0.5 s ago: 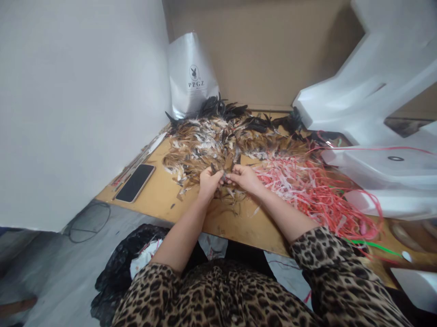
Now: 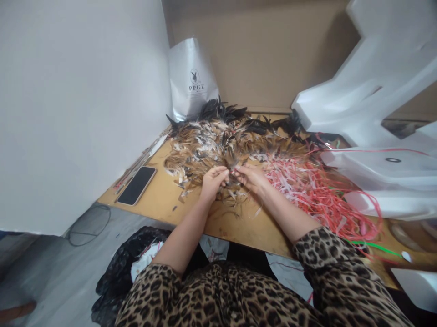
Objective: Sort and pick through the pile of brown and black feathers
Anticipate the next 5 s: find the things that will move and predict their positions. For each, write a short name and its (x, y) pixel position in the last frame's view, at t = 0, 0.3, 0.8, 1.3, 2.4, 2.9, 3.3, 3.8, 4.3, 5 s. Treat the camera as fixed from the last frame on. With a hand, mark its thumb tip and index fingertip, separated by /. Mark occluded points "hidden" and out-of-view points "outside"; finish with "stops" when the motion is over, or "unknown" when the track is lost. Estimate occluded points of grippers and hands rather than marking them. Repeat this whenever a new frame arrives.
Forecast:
bunch of dark brown feathers: (230, 165) (230, 167) (231, 167) (232, 168) (230, 166) (229, 164) (241, 152) (275, 146) (273, 147) hidden
left hand: (228, 171)/(226, 169) (233, 175)/(230, 178) (233, 176)/(232, 180) (230, 175)/(232, 176) (230, 175)/(230, 176) stops
right hand: (234, 167)/(239, 169) (232, 170)/(238, 175) (232, 172)/(238, 176) (234, 172)/(239, 176) (235, 169)/(236, 171) (233, 170)/(234, 172) (244, 159)/(247, 163) (277, 152)/(278, 155) (279, 153)/(279, 150) (252, 155)/(262, 144)

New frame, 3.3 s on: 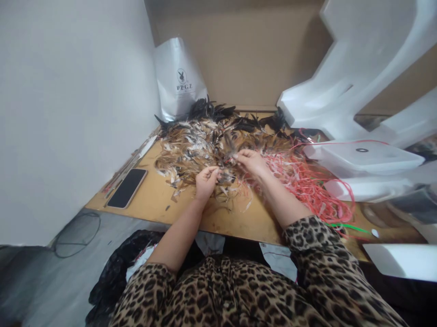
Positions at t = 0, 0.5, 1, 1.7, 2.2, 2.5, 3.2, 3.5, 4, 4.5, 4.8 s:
bunch of dark brown feathers: (230, 149) (262, 142) (261, 143) hidden hidden hidden hidden hidden hidden hidden hidden
bunch of light brown feathers: hidden hidden hidden hidden hidden hidden (215, 172) (217, 165) stops
left hand: (219, 170)/(219, 168) (218, 171)/(218, 169) (218, 171)/(219, 169) (219, 172)/(219, 170) (215, 169)/(216, 168) (209, 165)/(209, 165) (208, 165)/(209, 165) (211, 166)/(211, 166) (216, 169)/(217, 172) stops
right hand: (233, 156)/(236, 159) (264, 148)/(265, 151) (266, 148)/(266, 146) (242, 152)/(251, 141) (242, 151)/(251, 140) (242, 144)/(245, 133) (216, 175)/(220, 177) (219, 165)/(222, 168) (216, 166)/(218, 167) (216, 166)/(222, 168) (217, 165)/(222, 168)

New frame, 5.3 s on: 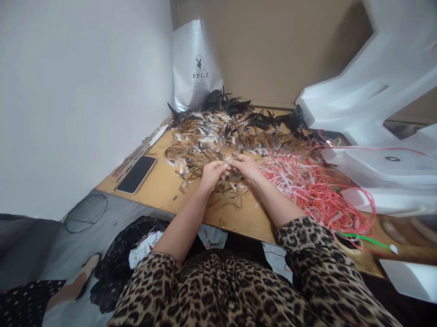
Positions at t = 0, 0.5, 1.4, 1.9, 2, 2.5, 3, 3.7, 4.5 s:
bunch of light brown feathers: (228, 157) (229, 158) (229, 159) (228, 158) (229, 158) (224, 157) (223, 156) (215, 155) (216, 161)
left hand: (228, 165)/(228, 166) (230, 166)/(230, 165) (230, 166)/(230, 167) (231, 166)/(231, 168) (231, 166)/(231, 168) (228, 165)/(228, 165) (225, 163)/(225, 162) (218, 157)/(218, 158) (217, 166)/(218, 164)
right hand: (228, 161)/(231, 164) (229, 162)/(229, 163) (228, 161)/(233, 166) (228, 161)/(234, 166) (227, 162)/(234, 166) (226, 163)/(228, 164) (225, 167)/(225, 162) (228, 178)/(224, 179) (232, 165)/(233, 166)

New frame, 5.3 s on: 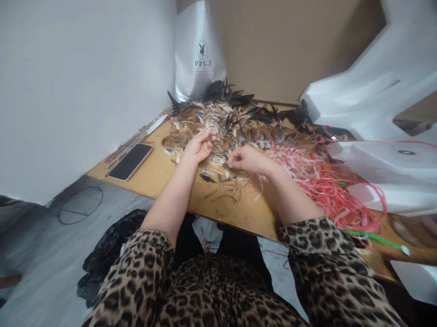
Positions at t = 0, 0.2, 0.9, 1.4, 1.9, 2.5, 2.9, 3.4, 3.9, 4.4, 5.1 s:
bunch of light brown feathers: (212, 129) (209, 134) (214, 138) (225, 144) (228, 144) (225, 139) (228, 141) (227, 139) (228, 141) (226, 139) (218, 135)
left hand: (210, 131)/(212, 130) (207, 136)/(208, 135) (214, 139)/(213, 140) (226, 149)/(227, 149) (229, 151)/(229, 151) (224, 146)/(223, 145) (228, 149)/(228, 148) (229, 150)/(227, 147) (231, 152)/(231, 152) (229, 147)/(228, 149) (222, 141)/(220, 143)
right hand: (232, 166)/(230, 167) (231, 172)/(232, 175) (232, 166)/(233, 168) (234, 141)/(235, 144) (234, 142)/(235, 144) (233, 141)/(235, 144) (232, 143)/(232, 145) (230, 143)/(231, 147) (229, 146)/(232, 149) (230, 146)/(231, 147) (228, 158)/(231, 161)

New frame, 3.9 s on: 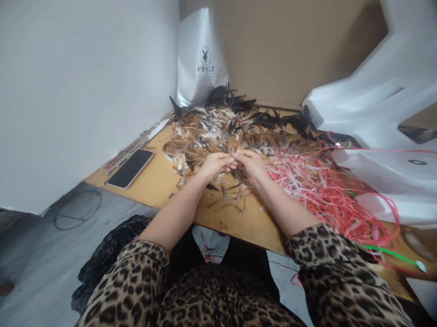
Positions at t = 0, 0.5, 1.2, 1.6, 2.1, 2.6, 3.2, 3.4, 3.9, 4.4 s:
bunch of light brown feathers: (233, 149) (230, 146) (222, 143) (228, 147) (229, 148) (232, 149) (232, 149) (228, 146) (220, 141) (228, 146)
left hand: (235, 160)/(235, 160) (233, 155)/(232, 157) (226, 149)/(224, 151) (230, 154)/(230, 154) (229, 156)/(230, 155) (231, 157)/(233, 157) (235, 158)/(234, 160) (230, 153)/(229, 155) (224, 148)/(222, 149) (230, 155)/(229, 155)
right hand: (233, 154)/(236, 156) (235, 154)/(235, 155) (231, 165)/(234, 168) (239, 153)/(243, 154) (237, 151)/(235, 152) (236, 152)/(238, 155) (233, 153)/(236, 156) (234, 154)/(235, 156) (237, 164)/(237, 165) (239, 154)/(242, 155)

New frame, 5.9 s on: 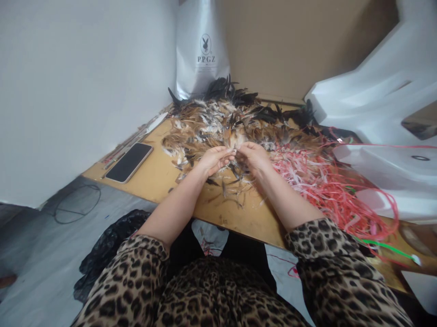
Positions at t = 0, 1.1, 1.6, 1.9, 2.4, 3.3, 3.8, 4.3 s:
bunch of light brown feathers: (234, 142) (230, 141) (232, 140) (229, 140) (234, 141) (221, 131) (224, 132) (227, 138)
left hand: (232, 151)/(232, 152) (227, 149)/(227, 148) (229, 149)/(231, 148) (229, 148)/(229, 147) (235, 150)/(234, 152) (224, 140)/(223, 143) (227, 142)/(225, 144) (230, 148)/(230, 149)
right hand: (236, 146)/(241, 149) (230, 154)/(226, 150) (232, 154)/(231, 153) (234, 148)/(235, 150) (234, 148)/(237, 149) (236, 154)/(237, 156) (238, 149)/(239, 152) (237, 145)/(241, 149)

